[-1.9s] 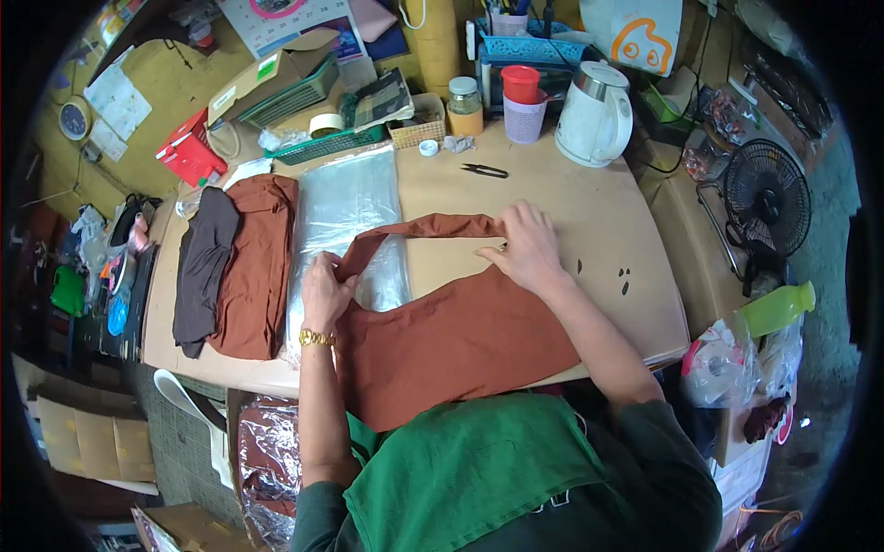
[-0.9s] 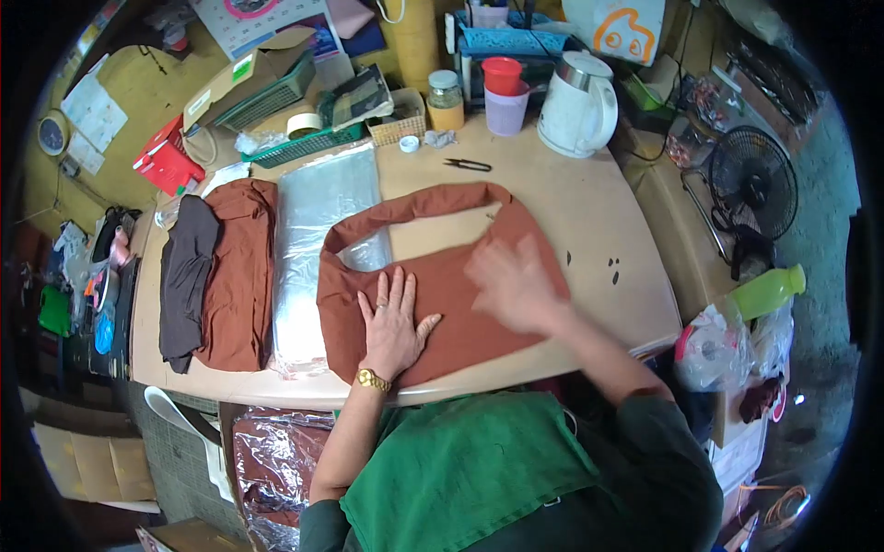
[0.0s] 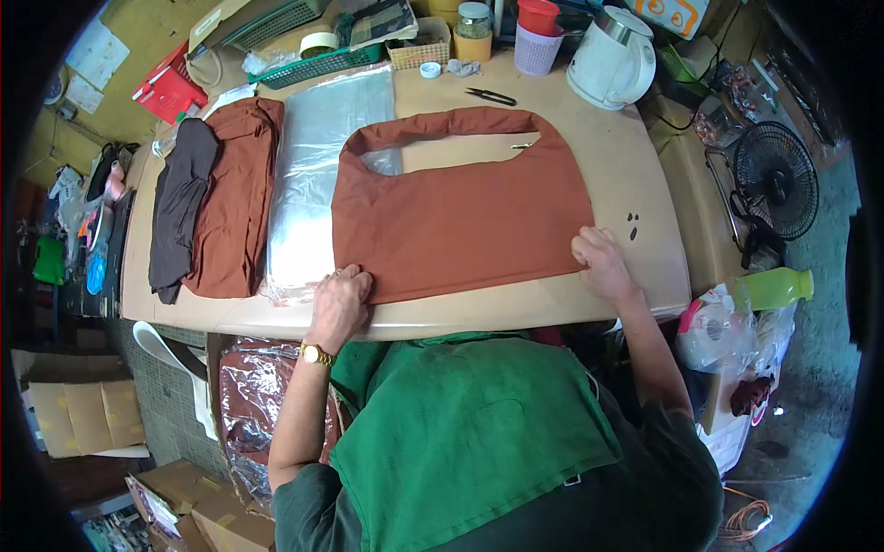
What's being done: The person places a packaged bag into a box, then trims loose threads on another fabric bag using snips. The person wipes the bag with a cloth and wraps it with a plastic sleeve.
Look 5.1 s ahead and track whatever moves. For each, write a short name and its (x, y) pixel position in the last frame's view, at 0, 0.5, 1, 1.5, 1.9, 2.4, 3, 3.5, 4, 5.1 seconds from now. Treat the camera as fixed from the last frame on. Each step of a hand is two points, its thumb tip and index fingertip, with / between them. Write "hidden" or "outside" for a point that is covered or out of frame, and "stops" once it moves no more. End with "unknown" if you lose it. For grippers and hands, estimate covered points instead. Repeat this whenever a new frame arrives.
rust-brown fabric shoulder bag: (463, 225) (461, 240) (460, 243) (458, 239) (456, 239) (467, 239) (461, 238) (464, 233) (463, 237) (458, 248)
small gray wiping cloth: (463, 68) (463, 68) (463, 68) (463, 68) (463, 68) (463, 68) (463, 68) (463, 68) (463, 68) (445, 196)
left hand: (362, 292)/(363, 292) (420, 298)/(400, 253) (353, 164)/(339, 162) (466, 267)/(439, 221) (463, 272)/(439, 227) (463, 258)/(439, 211) (327, 178)/(351, 167) (467, 230)/(457, 201) (474, 245)/(460, 203) (482, 264)/(463, 214)
right hand: (592, 258)/(589, 255) (508, 270)/(516, 224) (471, 195)/(479, 161) (441, 220)/(433, 187) (320, 194)/(325, 155) (587, 179)/(598, 164) (526, 155)/(528, 165) (501, 163)/(502, 150) (457, 162)/(458, 162) (462, 203)/(458, 202)

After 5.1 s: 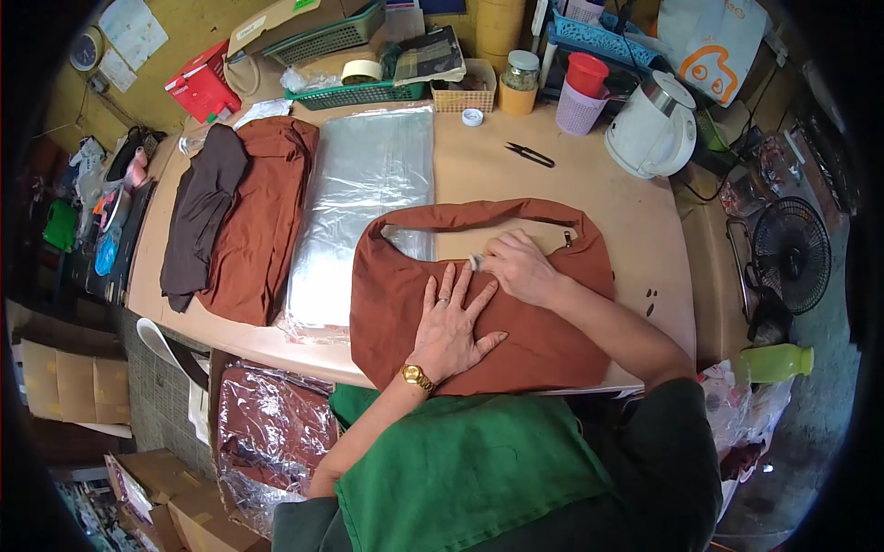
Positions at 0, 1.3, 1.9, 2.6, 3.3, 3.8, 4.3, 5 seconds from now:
rust-brown fabric shoulder bag: (483, 315) (482, 312) (483, 315) (483, 319) (474, 308) (475, 295) (515, 273) (532, 264)
small gray wiping cloth: (477, 261) (503, 253) (522, 228) (466, 269) (490, 111) stops
left hand: (504, 334)/(492, 282) (503, 333)/(490, 280) (479, 297)/(479, 267) (479, 320)/(478, 288) (418, 268)/(392, 236) unknown
right hand: (492, 269)/(488, 268) (508, 261)/(504, 255) (531, 239)/(532, 234) (481, 274)/(481, 275) (529, 273)/(551, 244) (507, 305)/(522, 259) (571, 296)/(580, 257) (319, 282)/(326, 276)

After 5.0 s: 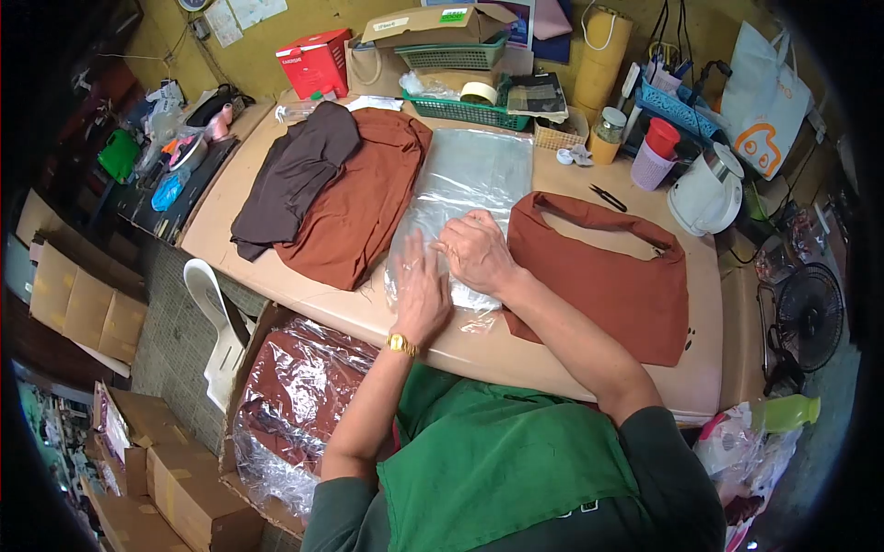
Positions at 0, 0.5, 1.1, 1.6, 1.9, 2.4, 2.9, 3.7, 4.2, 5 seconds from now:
clear plastic sleeve: (463, 228) (462, 224) (461, 216) (462, 212) (458, 215) (458, 232) (276, 397) (497, 346) (502, 344) (532, 348)
left hand: (447, 274)/(441, 247) (445, 274)/(433, 257) (408, 272)/(406, 242) (395, 265)/(387, 239) (402, 299)/(404, 297) (414, 320)/(419, 335) (139, 456)/(139, 447) (568, 307)/(558, 300) (559, 286)/(547, 288) (560, 326)/(550, 335)
right hand: (438, 253)/(445, 249) (515, 320)/(513, 314) (427, 277)/(435, 229) (418, 274)/(433, 239) (409, 290)/(420, 243) (425, 306)/(420, 300) (420, 297)/(416, 289) (583, 296)/(585, 300) (582, 284)/(580, 292) (651, 262)/(640, 277)

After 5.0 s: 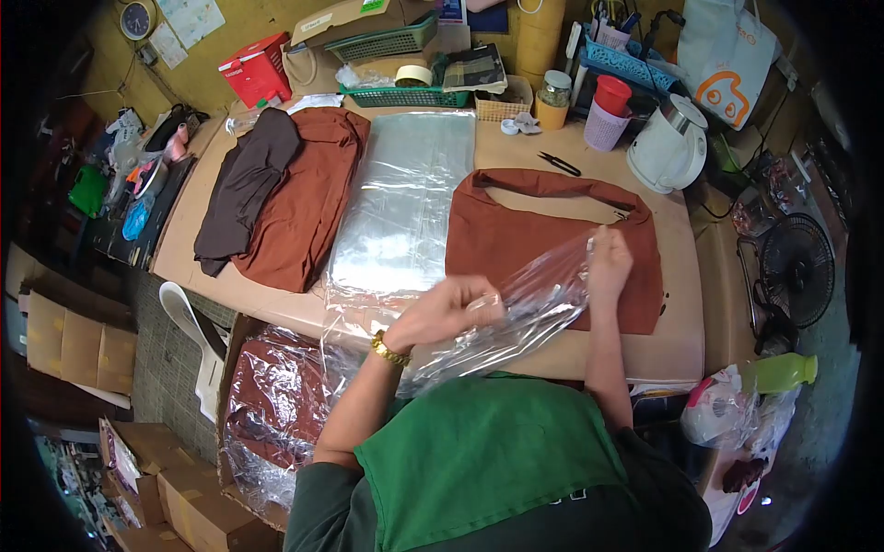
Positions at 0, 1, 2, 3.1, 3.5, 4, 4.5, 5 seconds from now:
clear plastic sleeve: (477, 331) (516, 314) (516, 287) (513, 285) (515, 307) (387, 196) (402, 198) (463, 171)
left hand: (496, 308)/(489, 318) (423, 294)/(431, 297) (409, 286)/(414, 282) (382, 287)/(405, 272) (330, 323)/(370, 290) (478, 262)/(459, 219) (516, 274)/(490, 229) (538, 289)/(519, 222)
right hand: (604, 227)/(593, 244) (637, 283)/(633, 282) (619, 265)/(611, 260) (655, 251)/(638, 269) (678, 284)/(636, 269) (503, 273)/(517, 241) (656, 316)/(665, 286) (635, 304)/(631, 282)

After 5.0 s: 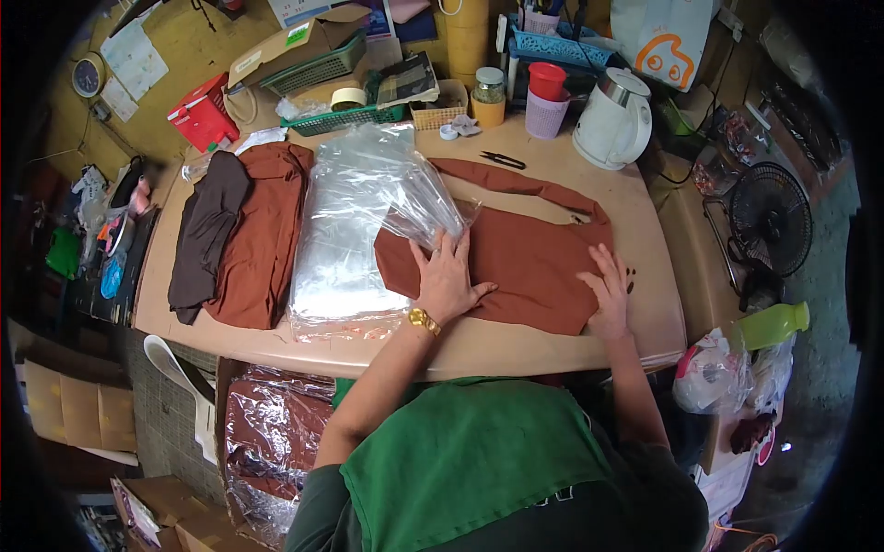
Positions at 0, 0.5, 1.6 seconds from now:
rust-brown fabric shoulder bag: (504, 265) (489, 299) (488, 317)
clear plastic sleeve: (401, 186) (445, 216) (339, 160)
left hand: (494, 290)/(463, 227) (429, 345)/(414, 292) (304, 211)/(325, 182)
right hand: (596, 288)/(587, 267) (472, 277)/(469, 264) (476, 294)/(482, 279)

